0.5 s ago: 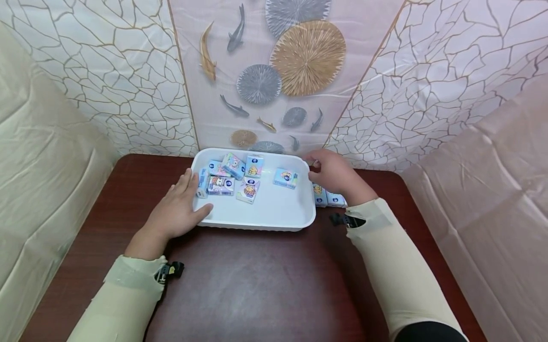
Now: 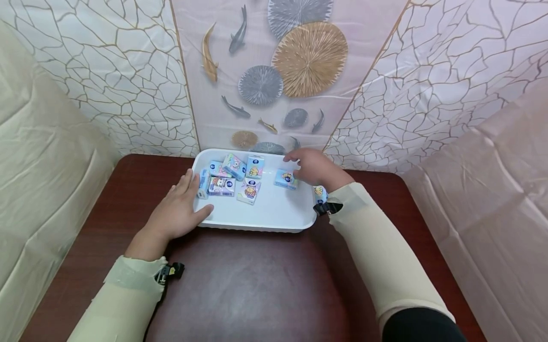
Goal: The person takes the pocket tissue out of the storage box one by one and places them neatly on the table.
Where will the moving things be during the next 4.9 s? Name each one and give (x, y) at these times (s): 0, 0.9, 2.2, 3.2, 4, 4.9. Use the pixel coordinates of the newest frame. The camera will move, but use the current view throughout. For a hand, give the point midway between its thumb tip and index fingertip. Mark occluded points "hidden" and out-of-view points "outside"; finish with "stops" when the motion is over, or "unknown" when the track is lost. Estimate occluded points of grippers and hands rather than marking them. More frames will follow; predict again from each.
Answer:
light blue pocket tissue pack: (287, 179) (281, 177) (296, 168) (336, 181) (362, 190) (365, 197)
right hand: (294, 168) (285, 173) (300, 166) (340, 174) (368, 183) (367, 190)

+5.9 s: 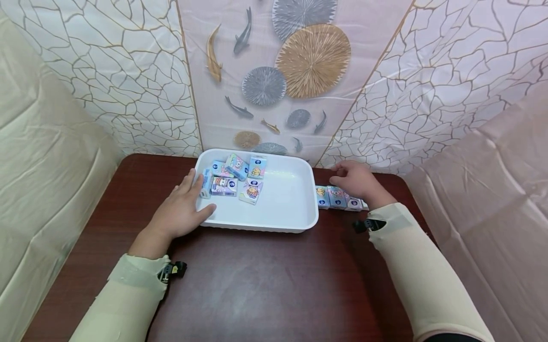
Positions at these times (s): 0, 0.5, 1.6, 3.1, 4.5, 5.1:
blue tissue pack with yellow cartoon: (258, 168) (258, 168) (258, 168) (256, 169) (292, 183) (332, 182)
right hand: (336, 174) (315, 174) (282, 168) (269, 164) (303, 173) (343, 171)

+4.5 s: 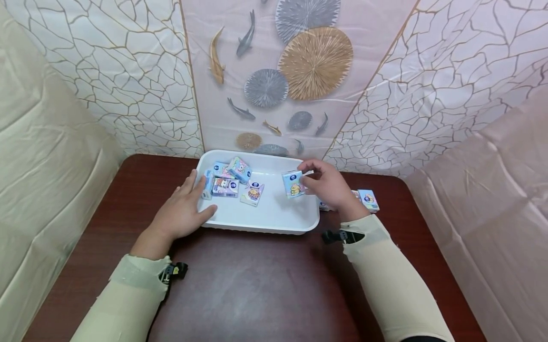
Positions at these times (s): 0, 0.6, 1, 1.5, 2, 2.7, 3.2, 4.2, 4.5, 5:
blue tissue pack with yellow cartoon: (294, 184) (334, 183) (361, 187) (384, 194) (385, 199) stops
right hand: (304, 175) (344, 173) (371, 177) (394, 185) (396, 191) (392, 193) (391, 192) (335, 175) (318, 179) (287, 184)

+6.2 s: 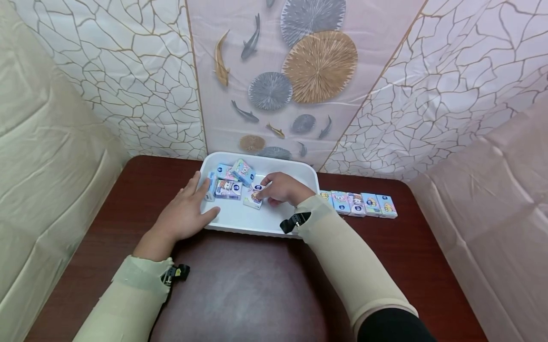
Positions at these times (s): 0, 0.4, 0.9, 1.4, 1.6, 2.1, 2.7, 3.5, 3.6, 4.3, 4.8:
lilac tissue pack with yellow cartoon: (254, 196) (255, 197) (255, 196) (266, 186) (276, 184) (303, 185) (335, 200) (331, 223) stops
right hand: (265, 194) (265, 193) (263, 189) (273, 178) (283, 176) (311, 174) (344, 187) (339, 213) stops

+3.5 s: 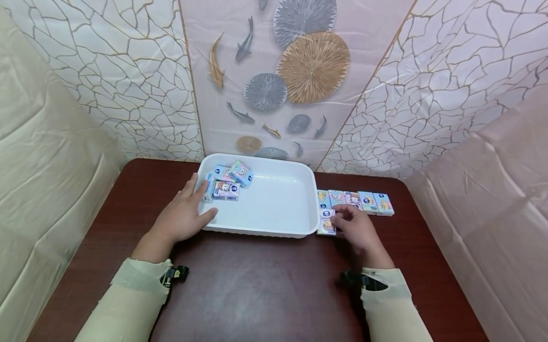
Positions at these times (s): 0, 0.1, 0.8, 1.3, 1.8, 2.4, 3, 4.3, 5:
right hand: (336, 212) (335, 212) (335, 212) (335, 214) (340, 209) (331, 207) (320, 205) (291, 190) (274, 175)

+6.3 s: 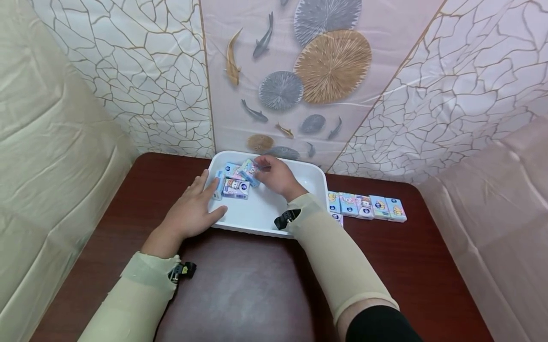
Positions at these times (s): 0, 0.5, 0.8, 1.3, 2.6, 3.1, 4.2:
blue tissue pack with pastel cartoon: (250, 172) (251, 176) (253, 176) (256, 172) (314, 185) (342, 200) (354, 228)
right hand: (260, 168) (256, 170) (258, 171) (263, 167) (320, 176) (348, 191) (360, 219)

